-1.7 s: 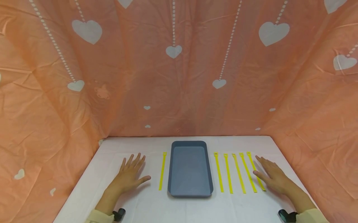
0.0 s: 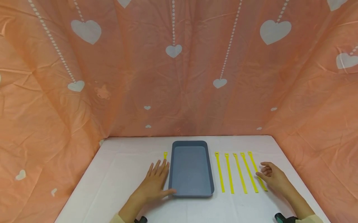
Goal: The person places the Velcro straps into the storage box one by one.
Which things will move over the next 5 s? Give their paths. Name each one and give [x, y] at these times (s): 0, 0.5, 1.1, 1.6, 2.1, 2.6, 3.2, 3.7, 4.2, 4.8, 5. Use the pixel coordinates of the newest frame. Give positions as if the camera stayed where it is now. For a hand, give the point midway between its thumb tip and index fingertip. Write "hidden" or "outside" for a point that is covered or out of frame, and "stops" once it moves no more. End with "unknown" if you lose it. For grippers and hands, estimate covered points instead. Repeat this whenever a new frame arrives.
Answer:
yellow Velcro strap: [257, 171] [257, 171] [257, 171] [258, 171] [257, 171] [257, 170] [257, 171] [257, 170] [257, 167] [256, 164] [253, 161]

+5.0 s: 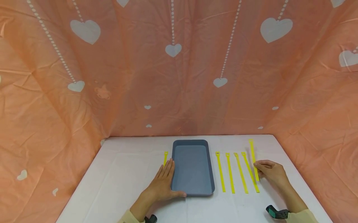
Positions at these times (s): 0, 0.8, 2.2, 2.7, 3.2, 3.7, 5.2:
yellow Velcro strap: [255, 161] [238, 160] [210, 159] [201, 159] [193, 161] [188, 162] [179, 167]
right hand: [253, 165] [236, 164] [208, 164] [200, 164] [192, 165] [186, 166] [178, 170]

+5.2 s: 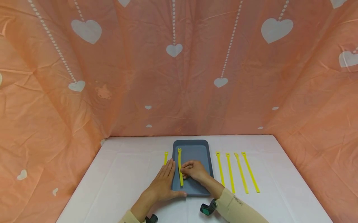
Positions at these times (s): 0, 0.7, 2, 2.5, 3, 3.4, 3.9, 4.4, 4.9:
right hand: [178, 170] [177, 170] [176, 171] [176, 171] [177, 170] [183, 168] [191, 164] [200, 163] [211, 163]

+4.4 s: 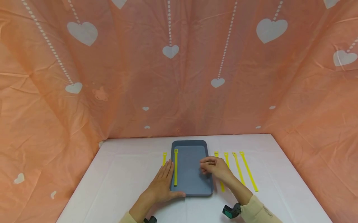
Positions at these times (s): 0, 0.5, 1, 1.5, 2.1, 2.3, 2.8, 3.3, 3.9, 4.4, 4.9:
right hand: [199, 164] [209, 163] [223, 164] [235, 165] [247, 168] [249, 170] [250, 172] stops

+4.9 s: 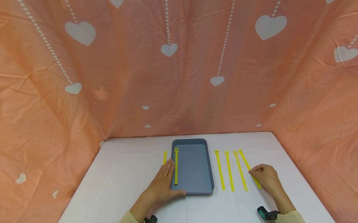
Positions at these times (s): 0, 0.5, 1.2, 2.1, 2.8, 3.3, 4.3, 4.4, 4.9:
yellow Velcro strap: [249, 169] [250, 168] [252, 167] [253, 164] [240, 162] [230, 162] [204, 160] [202, 160] [194, 160]
right hand: [249, 172] [250, 171] [250, 169] [250, 166] [238, 160] [228, 158] [202, 160] [200, 161] [193, 160]

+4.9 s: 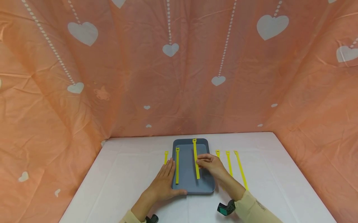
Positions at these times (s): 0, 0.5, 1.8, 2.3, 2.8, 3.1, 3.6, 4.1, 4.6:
yellow Velcro strap: [196, 159] [190, 161] [184, 164] stops
right hand: [194, 160] [189, 161] [181, 165] [181, 166] stops

